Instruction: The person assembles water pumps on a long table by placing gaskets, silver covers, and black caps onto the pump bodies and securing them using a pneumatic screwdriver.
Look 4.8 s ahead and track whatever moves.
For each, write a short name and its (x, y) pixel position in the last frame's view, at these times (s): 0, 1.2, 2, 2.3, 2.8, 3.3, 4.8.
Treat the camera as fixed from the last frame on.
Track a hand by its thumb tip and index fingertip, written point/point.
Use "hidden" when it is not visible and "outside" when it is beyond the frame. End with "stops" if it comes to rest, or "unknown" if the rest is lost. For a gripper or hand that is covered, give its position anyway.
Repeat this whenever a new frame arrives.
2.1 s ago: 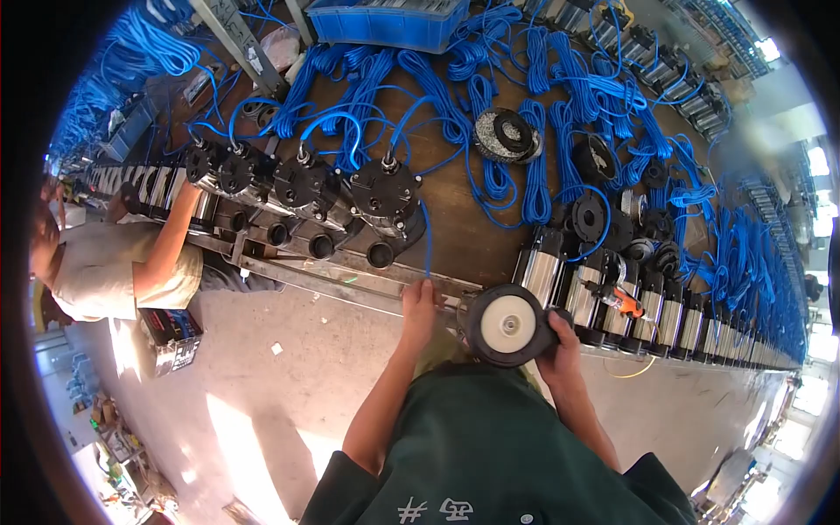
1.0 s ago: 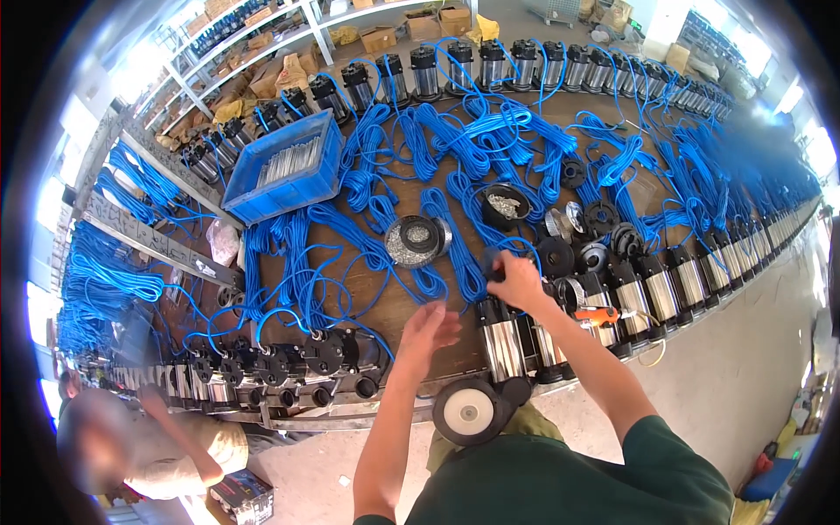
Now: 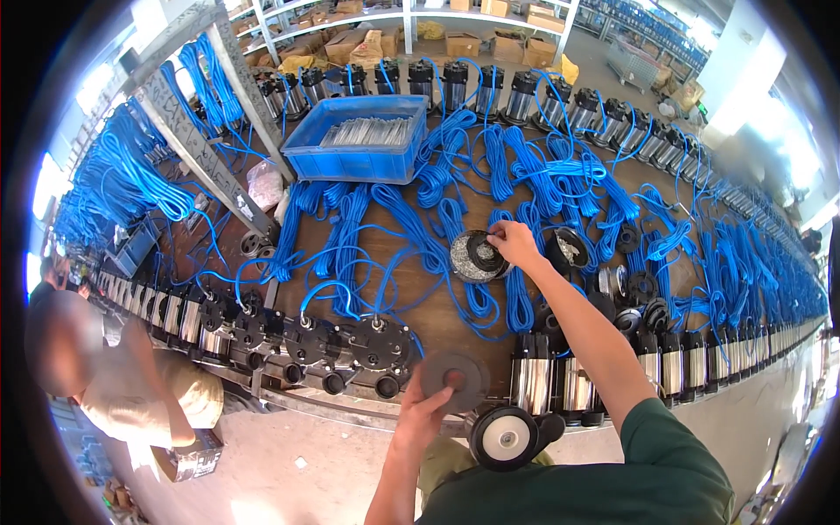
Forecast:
black ring-shaped cover plate: (453, 381) (484, 394) (443, 373) (422, 392) (405, 421) (456, 427) (503, 434)
left hand: (449, 390)/(436, 355) (479, 420)/(465, 367) (454, 397)/(418, 365) (432, 412)/(403, 377) (414, 450)/(388, 407) (427, 447)/(431, 425) (511, 467)/(518, 456)
right hand: (489, 238)/(493, 233) (506, 363)/(485, 355) (467, 405)/(475, 384) (485, 266)/(485, 262) (473, 261)/(468, 258) (464, 260)/(462, 255) (460, 254)/(460, 253)

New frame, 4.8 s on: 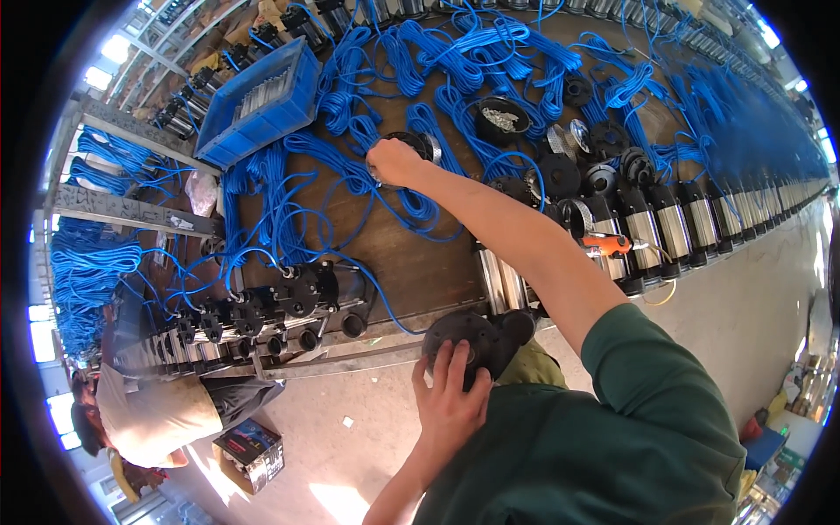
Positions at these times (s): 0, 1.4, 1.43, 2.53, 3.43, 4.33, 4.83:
orange pneumatic screwdriver: (605, 244) (603, 244) (604, 243) (706, 284) (656, 434) (562, 372) (518, 320)
left hand: (485, 384)/(484, 371) (384, 181)/(377, 175) (384, 179)/(378, 174) (371, 161)/(377, 164) (427, 329)/(441, 318) (447, 301)/(458, 310) (460, 306)/(460, 306)
right hand: (379, 166)/(381, 165) (591, 241)/(587, 247) (590, 241)/(587, 247) (712, 272)/(696, 244) (613, 337)/(622, 271) (515, 317)/(524, 276) (488, 297)/(489, 265)

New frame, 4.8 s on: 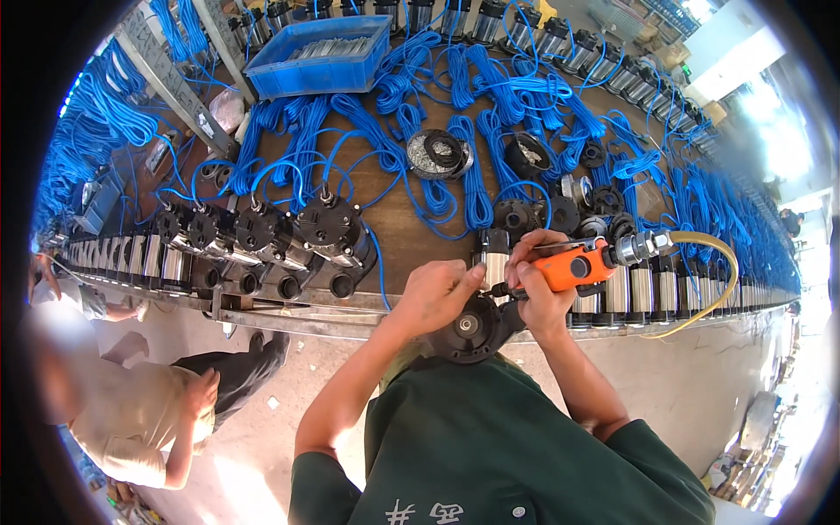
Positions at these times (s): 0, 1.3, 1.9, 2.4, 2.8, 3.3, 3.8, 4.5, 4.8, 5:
steel water pump with black housing: (475, 327) (468, 328) (454, 330) (454, 330) (454, 330) (449, 328) (440, 330) (462, 332) (480, 300) (481, 301)
black ring-shaped cover plate: (466, 327) (467, 325) (459, 328) (459, 328) (459, 328) (459, 326) (454, 327) (479, 327) (496, 296) (497, 294)
orange pneumatic screwdriver: (567, 268) (538, 274) (566, 334) (562, 320) (568, 313) (534, 354) (522, 373) (547, 326) (580, 290) (596, 285)
left hand: (480, 278)/(472, 283) (464, 363)/(442, 296) (394, 330)/(402, 316) (416, 332)/(429, 324) (427, 341)/(441, 340) (463, 366)/(462, 341) (466, 360)/(462, 338) (399, 322)/(413, 316) (465, 257)/(470, 261) (482, 266)/(487, 266)
right hand: (521, 266)/(530, 239) (490, 279)/(493, 249) (507, 326)/(522, 290) (500, 324)/(512, 284) (508, 325)/(514, 284) (480, 356)/(482, 337) (471, 371)/(469, 358) (497, 328)/(502, 304) (547, 289)/(553, 264) (557, 285)/(563, 261)

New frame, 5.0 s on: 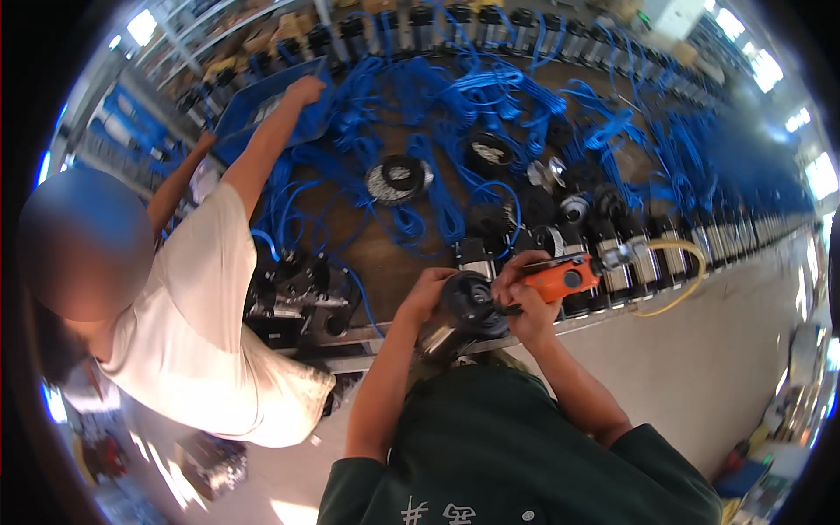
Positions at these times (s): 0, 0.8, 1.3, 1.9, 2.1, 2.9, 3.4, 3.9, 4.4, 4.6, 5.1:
steel water pump with black housing: (462, 315) (466, 340) stops
black ring-shaped cover plate: (476, 304) (467, 339) (480, 336) stops
orange pneumatic screwdriver: (558, 280) (574, 315) (619, 291) (612, 297) (574, 298) (535, 295) (597, 292) (627, 302) (639, 313) (640, 319) (620, 346)
left hand: (460, 279)/(466, 278) (456, 275)/(468, 276) (460, 291)/(468, 292) (461, 300)/(469, 310) (456, 298)/(463, 312) (409, 308)/(413, 301) (424, 310)/(430, 296) (451, 298)/(467, 298) (489, 312)/(495, 312) (499, 314)/(501, 317) (514, 357)/(513, 336)
right hand: (514, 289)/(516, 263) (533, 320)/(542, 300) (582, 291)/(588, 261) (576, 298)/(581, 265) (527, 300)/(537, 271) (489, 301)/(492, 275) (549, 294)/(561, 261) (584, 300)/(596, 268) (604, 310)/(614, 282) (607, 316)/(617, 289) (584, 339)/(598, 318)

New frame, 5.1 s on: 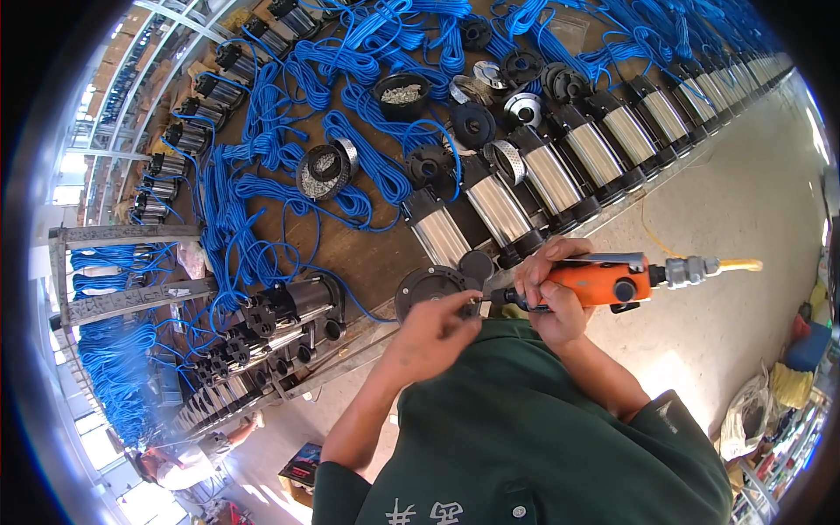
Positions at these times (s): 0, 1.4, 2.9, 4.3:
steel water pump with black housing: (444, 291) (444, 291) (446, 293) (417, 308)
black ring-shaped cover plate: (430, 297) (430, 297) (433, 301) (417, 308)
orange pneumatic screwdriver: (597, 282) (566, 288) (534, 240) (487, 282)
left hand: (477, 321)/(476, 293) (400, 298)/(416, 302) (443, 308)/(447, 282) (385, 318)/(401, 318)
right hand: (542, 286)/(555, 252) (502, 302)/(506, 265) (485, 259)/(483, 228) (432, 305)/(429, 264)

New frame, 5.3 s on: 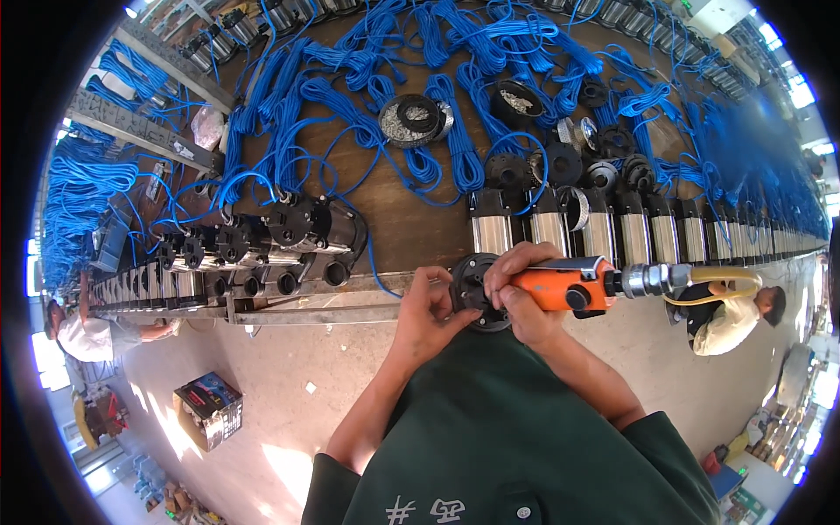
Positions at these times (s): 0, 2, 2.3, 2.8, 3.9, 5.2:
steel water pump with black housing: (478, 291) (502, 293) stops
black ring-shaped cover plate: (480, 291) (508, 290) hidden hidden hidden hidden
orange pneumatic screwdriver: (560, 286) (637, 324) (634, 316) (633, 314) (621, 314) (639, 323)
round slotted silver cover: (445, 118) (453, 148) (463, 292) (478, 301) (488, 296) (484, 302)
left hand: (473, 313)/(450, 282) (438, 148)/(426, 136) (447, 286)/(439, 271) (490, 330)/(488, 262) (486, 331)/(514, 253) (506, 97)/(512, 92)
right hand: (503, 290)/(513, 268) (613, 314)/(622, 296) (611, 307)/(617, 290) (607, 307)/(615, 289) (598, 307)/(605, 291) (623, 313)/(624, 302)

